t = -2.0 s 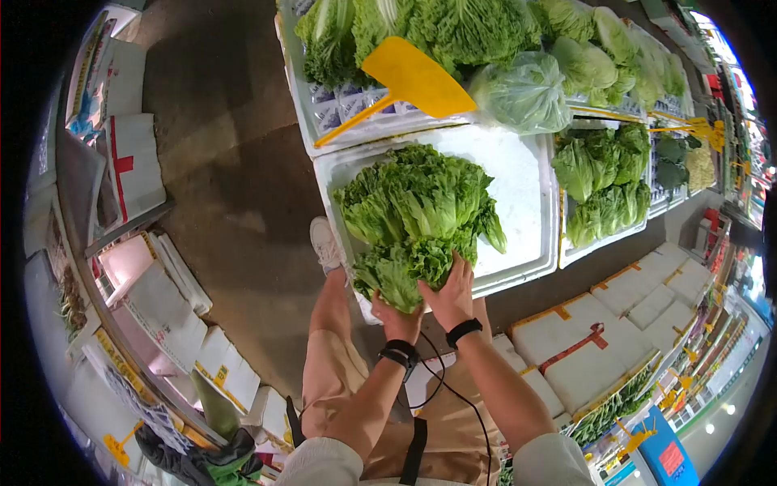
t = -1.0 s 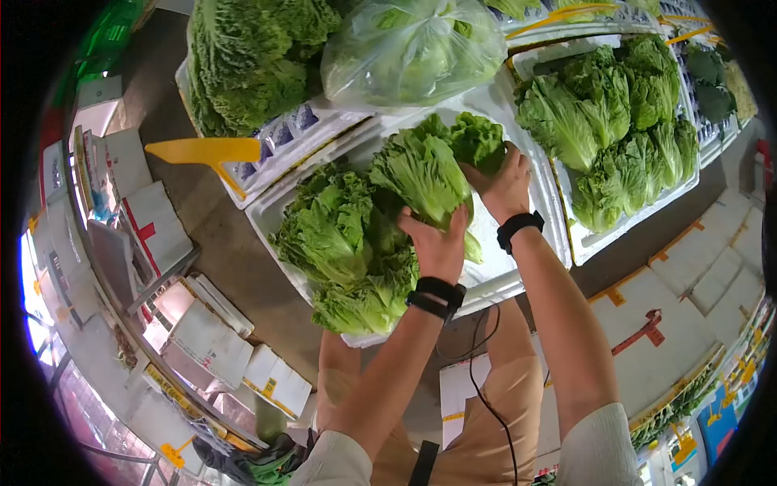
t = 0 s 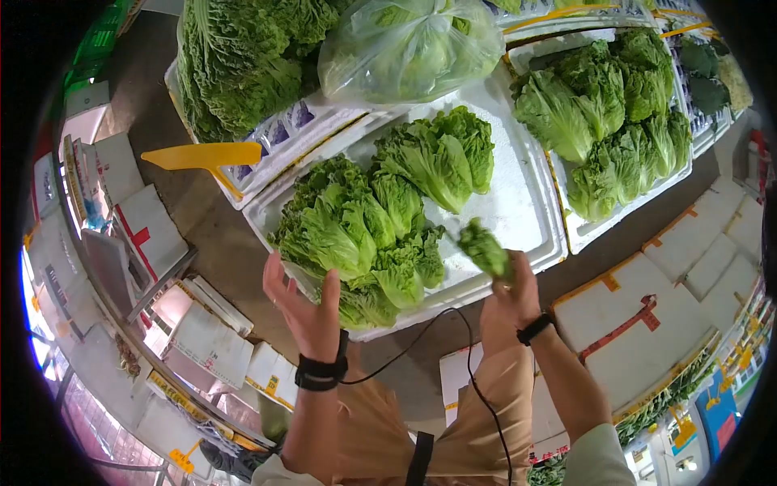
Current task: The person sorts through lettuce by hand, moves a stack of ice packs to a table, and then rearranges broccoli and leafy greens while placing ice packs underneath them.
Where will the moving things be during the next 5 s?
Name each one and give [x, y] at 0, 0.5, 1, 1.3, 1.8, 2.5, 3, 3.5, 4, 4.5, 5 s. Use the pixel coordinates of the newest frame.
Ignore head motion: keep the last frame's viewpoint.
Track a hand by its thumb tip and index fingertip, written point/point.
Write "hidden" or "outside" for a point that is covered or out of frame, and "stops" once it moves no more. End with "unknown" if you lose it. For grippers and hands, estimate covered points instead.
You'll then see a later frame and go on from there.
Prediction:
slim lettuce head: [484, 249] [506, 144] [509, 149] [509, 149] [509, 149] [509, 149] [509, 149] [509, 149] [509, 149] hidden hidden
large lettuce head: [331, 233] [333, 219] [350, 256] [438, 250] [445, 248] [456, 247] stops
small lettuce head: [398, 278] [398, 278] [404, 288] [453, 273] [518, 251] [494, 228] stops
leafy lettuce head: [362, 304] [362, 304] [362, 304] [362, 304] [362, 304] [362, 304] [358, 299] [534, 228] [528, 211] stops
green lettuce head: hidden hidden hidden hidden hidden [336, 307] [327, 305] [343, 300] [326, 304] [498, 151] [506, 150]
left hand: [331, 275]/[279, 256] [357, 242]/[300, 230] [374, 300]/[313, 270] [456, 296]/[424, 256] [469, 277]/[428, 254] [356, 315]/[333, 303] [341, 325]/[333, 314] [358, 310]/[337, 312] [350, 332]/[316, 316] [522, 191]/[478, 169] [320, 261]/[307, 249]
right hand: [500, 277]/[505, 251] [504, 174]/[525, 157] [410, 309]/[430, 275] [404, 307]/[411, 283] [509, 277]/[534, 257] [433, 312]/[441, 290] [378, 325]/[396, 298] [545, 265]/[559, 239] [539, 255]/[547, 244] [544, 277]/[546, 263] [407, 283]/[421, 251]

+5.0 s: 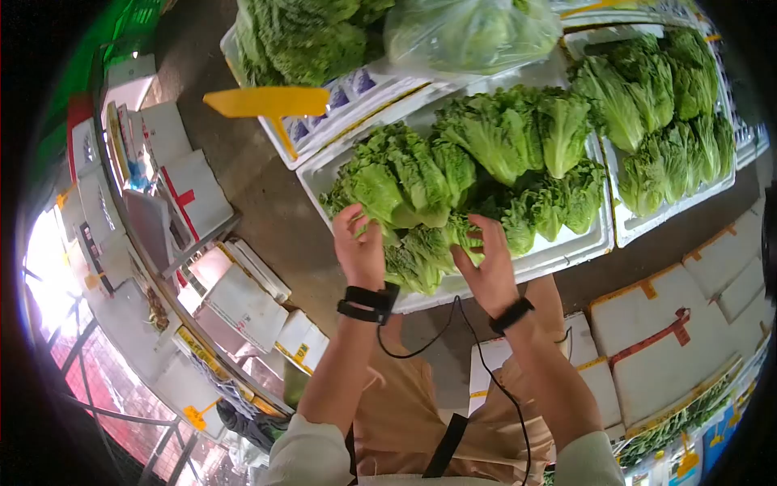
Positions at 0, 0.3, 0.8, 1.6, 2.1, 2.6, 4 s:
green lettuce head: [452, 168] [446, 171] [443, 173] [436, 174] [436, 174] [436, 174] hidden
left hand: [373, 219]/[361, 206] [344, 244]/[337, 235] [371, 260]/[366, 249] [416, 280]/[398, 273] [397, 294]/[386, 286] [211, 464]/[221, 454] [693, 450]/[694, 430]
right hand: [458, 248]/[476, 217] [416, 213]/[449, 189] [430, 200]/[451, 185] [441, 274]/[455, 258] [443, 300]/[452, 280] outside unknown

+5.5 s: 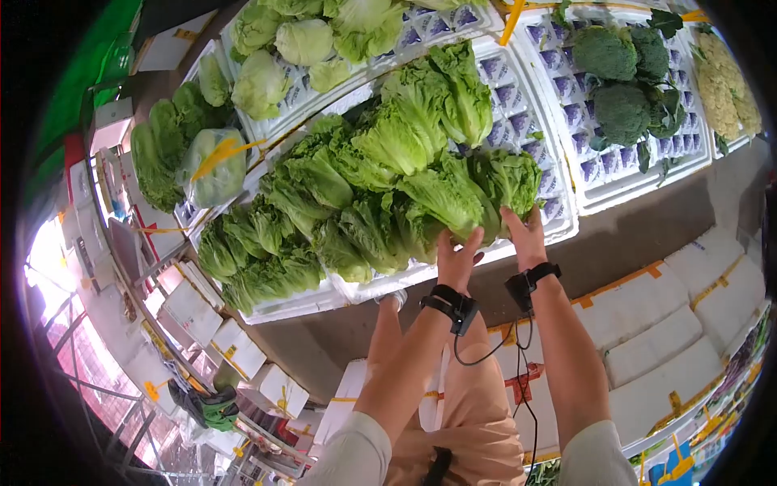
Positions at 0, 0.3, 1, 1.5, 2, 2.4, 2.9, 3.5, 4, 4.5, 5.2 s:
long lettuce head: [446, 197] [466, 217] [261, 279] [259, 259] [259, 259] [259, 259] [259, 259] [259, 259] [259, 259] hidden hidden
leafy lettuce head: [507, 180] [525, 206] [276, 263] [291, 255] stops
large lettuce bunch: [427, 97] [427, 97] [427, 97] [427, 97] [427, 97] [427, 97] [412, 129] [413, 136] [373, 204] [237, 280] [240, 260]
large romaine lettuce head: [464, 95] [464, 95] [464, 95] [464, 95] [464, 95] [464, 95] [463, 88] [471, 98] [483, 180] [258, 242] [265, 230]
left hand: [478, 231]/[466, 230] [479, 265]/[459, 248] [271, 303]/[261, 294] [309, 318]/[295, 301] [357, 273]/[339, 268] [356, 279]/[347, 261] [425, 167]/[422, 169] [433, 158]/[437, 160] [394, 283]/[388, 265] [253, 300]/[253, 295] [259, 294]/[260, 289]
right hand: [506, 209]/[516, 199] [516, 246]/[530, 227] [275, 294]/[286, 267] [363, 272]/[386, 247] [400, 245]/[442, 225] [449, 141]/[496, 118] [454, 121]/[474, 121] [470, 139]/[475, 125] [459, 267]/[465, 231] [248, 288]/[262, 269] [378, 161]/[426, 137]

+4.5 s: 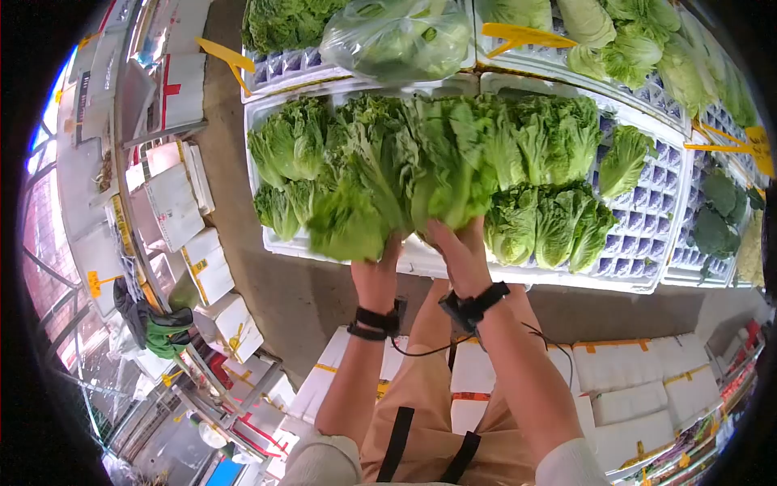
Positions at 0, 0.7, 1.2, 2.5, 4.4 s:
large lettuce bunch: [362, 194] [379, 168] stops
small lettuce head: [624, 160] [624, 160] [632, 154] [565, 137] hidden
purple and white ice pack sheet: [643, 213] [643, 213] [643, 213] [629, 200] [744, 318]
left hand: [396, 238]/[387, 228] [398, 230]/[388, 222] [499, 266]/[497, 256] [338, 203]/[316, 197] outside
right hand: [434, 221]/[449, 202] [614, 173]/[648, 182] [621, 162]/[634, 171] [618, 275]/[630, 255] [754, 317]/[743, 329]

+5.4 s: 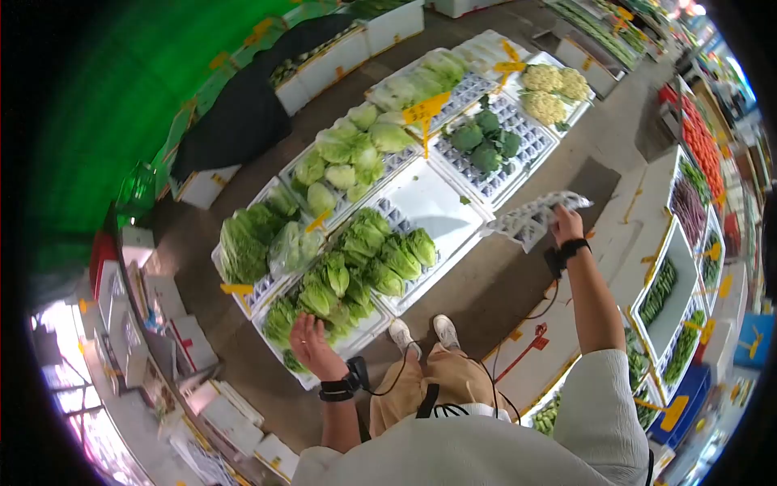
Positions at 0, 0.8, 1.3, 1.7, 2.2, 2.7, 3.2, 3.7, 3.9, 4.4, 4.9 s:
purple and white ice pack sheet: [534, 219] [480, 300] [332, 392] outside outside outside outside hidden hidden hidden hidden
left hand: [308, 330]/[300, 321] [303, 462]/[299, 461] outside outside outside outside outside outside/[231, 483] [253, 475]/[250, 468] [373, 409]/[376, 401] [388, 326]/[383, 316]
right hand: [557, 203]/[558, 210] [523, 275]/[529, 280] [360, 364]/[365, 358] [215, 448]/[215, 448] outside [215, 475]/[216, 473] [255, 475]/[258, 470] outside/[332, 485] [338, 482]/[339, 475] [433, 453]/[435, 444] [505, 327]/[501, 322]

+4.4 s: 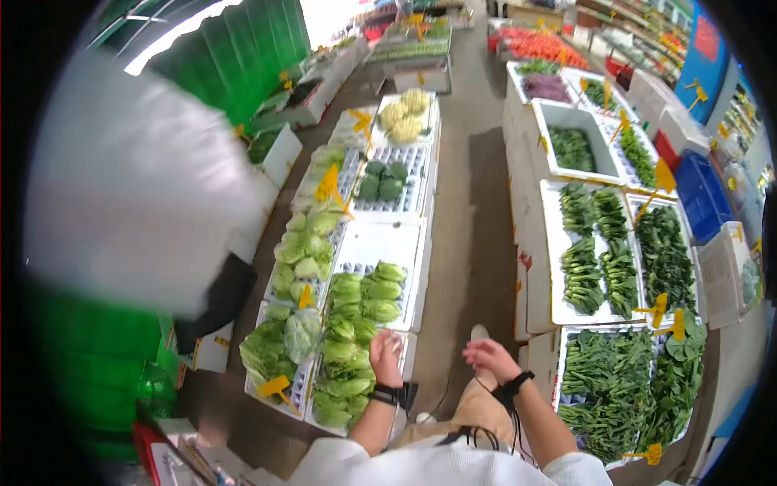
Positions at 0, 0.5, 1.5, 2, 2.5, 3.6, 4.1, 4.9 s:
large romaine lettuce head: [340, 328] [340, 328] [340, 328] [340, 328] [340, 328] [340, 328] [336, 329] [356, 237]
small light green lettuce: hidden hidden hidden hidden hidden [318, 344] [328, 362] [347, 255]
left hand: [389, 339]/[387, 333] [368, 289]/[364, 290] [345, 242]/[344, 254] [340, 262]/[340, 268] [338, 280]/[336, 285] [332, 335]/[321, 338] [334, 359]/[326, 368] [348, 257]/[347, 262]
right hand: [473, 352]/[470, 347] [436, 229]/[433, 231] [395, 166]/[394, 173] [383, 189]/[384, 196] [365, 230]/[364, 233] [342, 319]/[346, 314] [336, 335]/[337, 319] [363, 236]/[359, 224]

